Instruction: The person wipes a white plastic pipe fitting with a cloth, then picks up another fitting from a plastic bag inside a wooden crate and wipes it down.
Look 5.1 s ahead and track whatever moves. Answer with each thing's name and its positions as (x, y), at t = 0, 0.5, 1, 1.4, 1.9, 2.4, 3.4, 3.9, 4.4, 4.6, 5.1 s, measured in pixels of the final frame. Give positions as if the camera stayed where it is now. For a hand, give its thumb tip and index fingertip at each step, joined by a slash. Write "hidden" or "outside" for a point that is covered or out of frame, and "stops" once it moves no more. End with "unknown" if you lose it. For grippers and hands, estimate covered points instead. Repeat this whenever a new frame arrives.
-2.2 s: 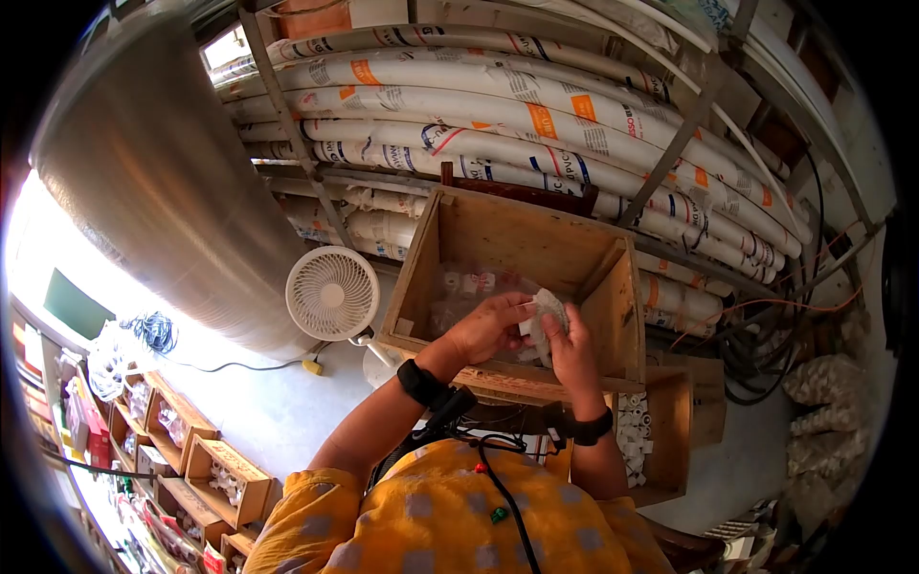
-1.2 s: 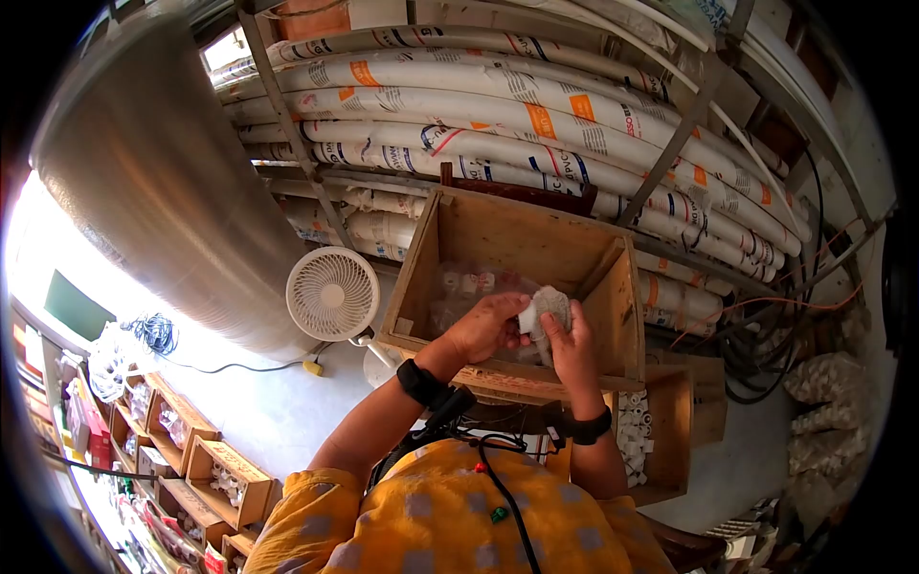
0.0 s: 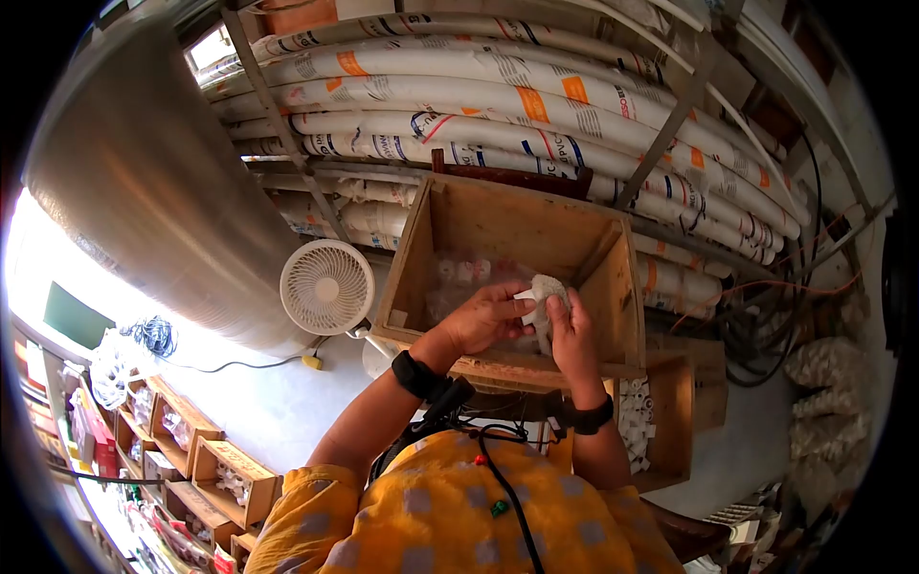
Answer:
right hand: (550, 297)/(547, 290) (538, 306)/(541, 296) (536, 305)/(543, 289) (550, 298)/(552, 286) (540, 304)/(544, 291) (535, 308)/(543, 292) (546, 301)/(549, 293) (540, 304)/(542, 295) (536, 307)/(542, 292) (543, 302)/(545, 294) (535, 307)/(547, 282)

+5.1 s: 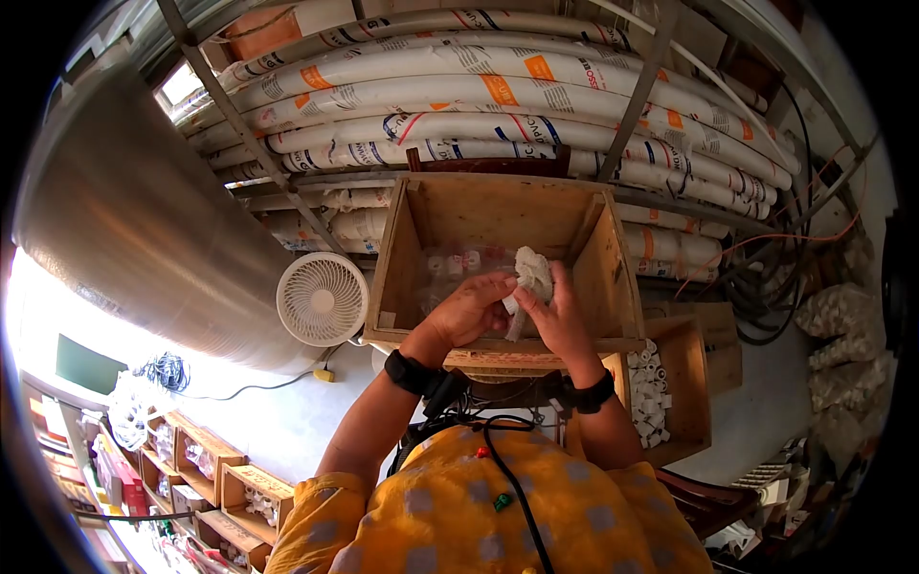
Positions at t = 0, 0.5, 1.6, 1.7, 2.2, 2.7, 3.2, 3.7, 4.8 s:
white plastic pipe fitting: (511, 301) (499, 301) (491, 275) (491, 275) (510, 297) (502, 290) (497, 287) (506, 278) (511, 274)
left hand: (511, 280)/(523, 286) (505, 275)/(512, 284) (485, 260)/(498, 265) (483, 259)/(497, 265) (513, 287)/(525, 284) (500, 268)/(511, 281) (496, 272)/(513, 266) (506, 277)/(518, 265) (515, 290)/(523, 276)
right hand: (518, 290)/(529, 264) (514, 296)/(529, 265) (544, 275)/(538, 287) (545, 272)/(537, 285) (542, 271)/(536, 281) (540, 278)/(528, 283) (517, 293)/(518, 276) (512, 286)/(526, 271) (533, 268)/(540, 257)

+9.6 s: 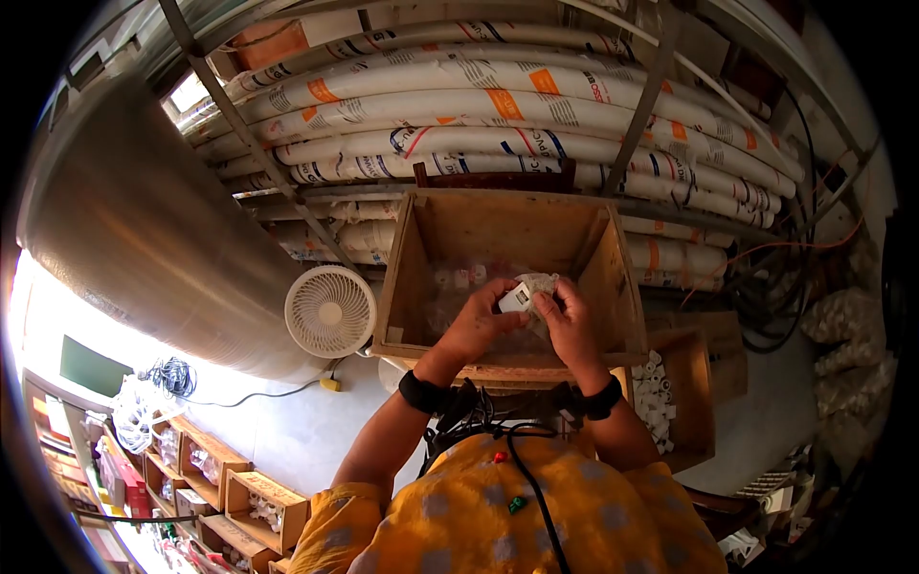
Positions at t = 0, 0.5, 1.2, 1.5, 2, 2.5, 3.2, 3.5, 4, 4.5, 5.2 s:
left hand: (524, 317)/(525, 289) (525, 312)/(525, 285) (520, 316)/(526, 284) (522, 319)/(528, 285) (527, 313)/(531, 296) (527, 324)/(530, 300) (529, 330)/(531, 304) (538, 328)/(539, 304) (532, 321)/(532, 295) stops

